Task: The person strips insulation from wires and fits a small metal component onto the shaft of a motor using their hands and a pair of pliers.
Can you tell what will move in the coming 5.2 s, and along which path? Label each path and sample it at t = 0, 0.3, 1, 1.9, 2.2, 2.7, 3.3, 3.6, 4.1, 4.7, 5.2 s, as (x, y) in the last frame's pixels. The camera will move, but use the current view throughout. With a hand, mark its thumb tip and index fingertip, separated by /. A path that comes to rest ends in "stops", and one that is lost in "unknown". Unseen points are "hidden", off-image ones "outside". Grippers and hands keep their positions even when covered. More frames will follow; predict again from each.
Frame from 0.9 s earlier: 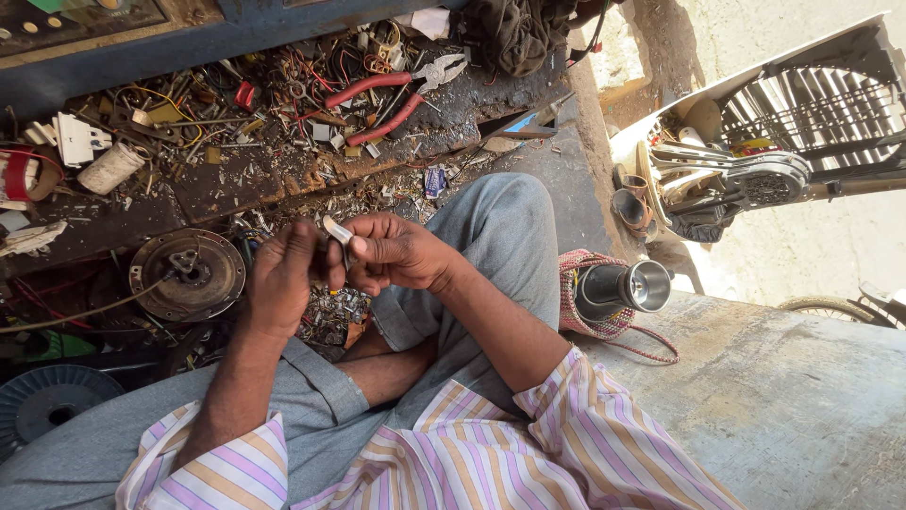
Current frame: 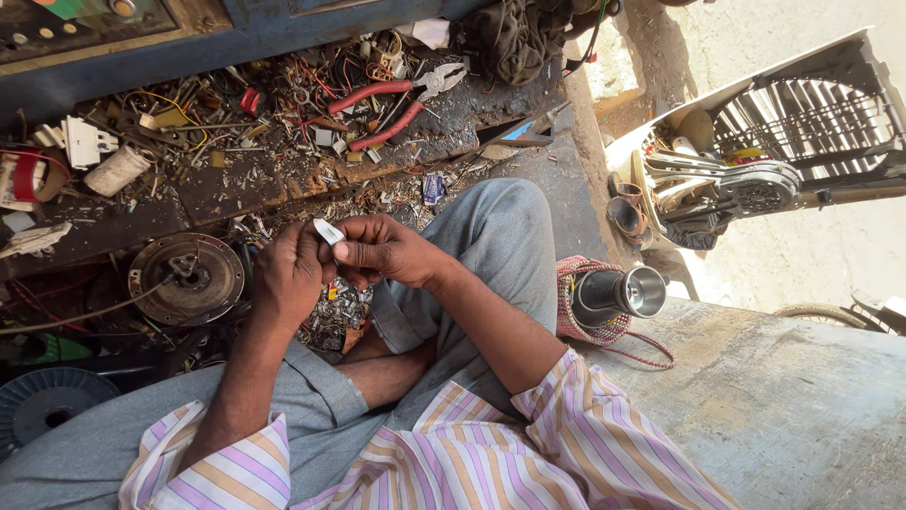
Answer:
small flat metal blade: (328, 231) (326, 232) (325, 233) (330, 221) (349, 212) (343, 235) (319, 290) (322, 281) (316, 284) hidden hidden
off-white cylindrical spool: (116, 170) (116, 170) (116, 170) (116, 170) (116, 170) (116, 170) (116, 170) (84, 169) (33, 180) (69, 194) (243, 289)
left hand: (313, 225)/(320, 235) (313, 227)/(316, 234) (307, 228)/(309, 238) (248, 232)/(226, 246) (112, 238)/(98, 254) (221, 283)/(185, 271) (116, 253)/(118, 240) (136, 185)/(123, 173) (41, 182)/outside (98, 202)/(43, 176) (263, 302)/(235, 264)
right hand: (338, 249)/(326, 261) (334, 249)/(327, 262) (332, 250)/(325, 262) (334, 241)/(332, 249) (346, 229)/(342, 229) (341, 250)/(346, 247) (322, 300)/(320, 305) (321, 296)/(322, 301) (316, 298)/(315, 288) (275, 160)/(268, 150) (303, 276)/(290, 249)

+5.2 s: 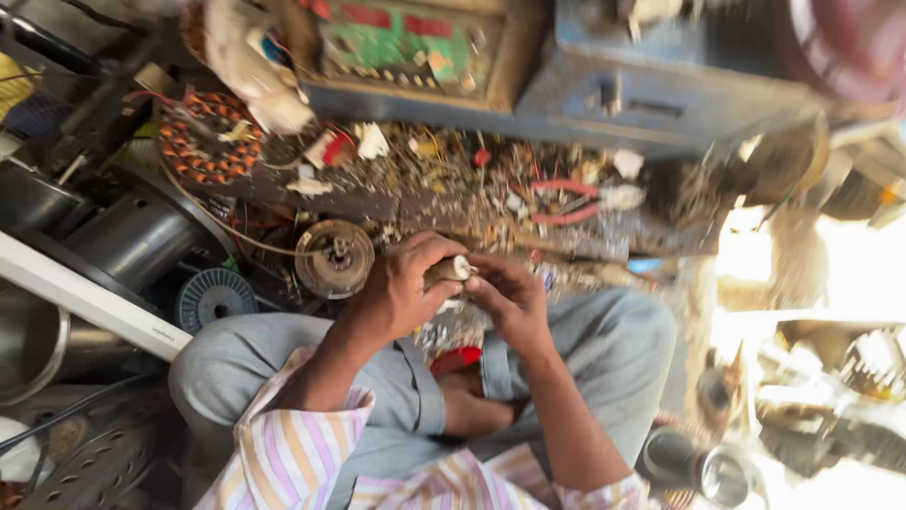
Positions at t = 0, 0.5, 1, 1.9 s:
right hand: (473, 284)/(473, 261) (475, 284)/(473, 279) (476, 277)/(468, 281) (474, 278)/(473, 265)

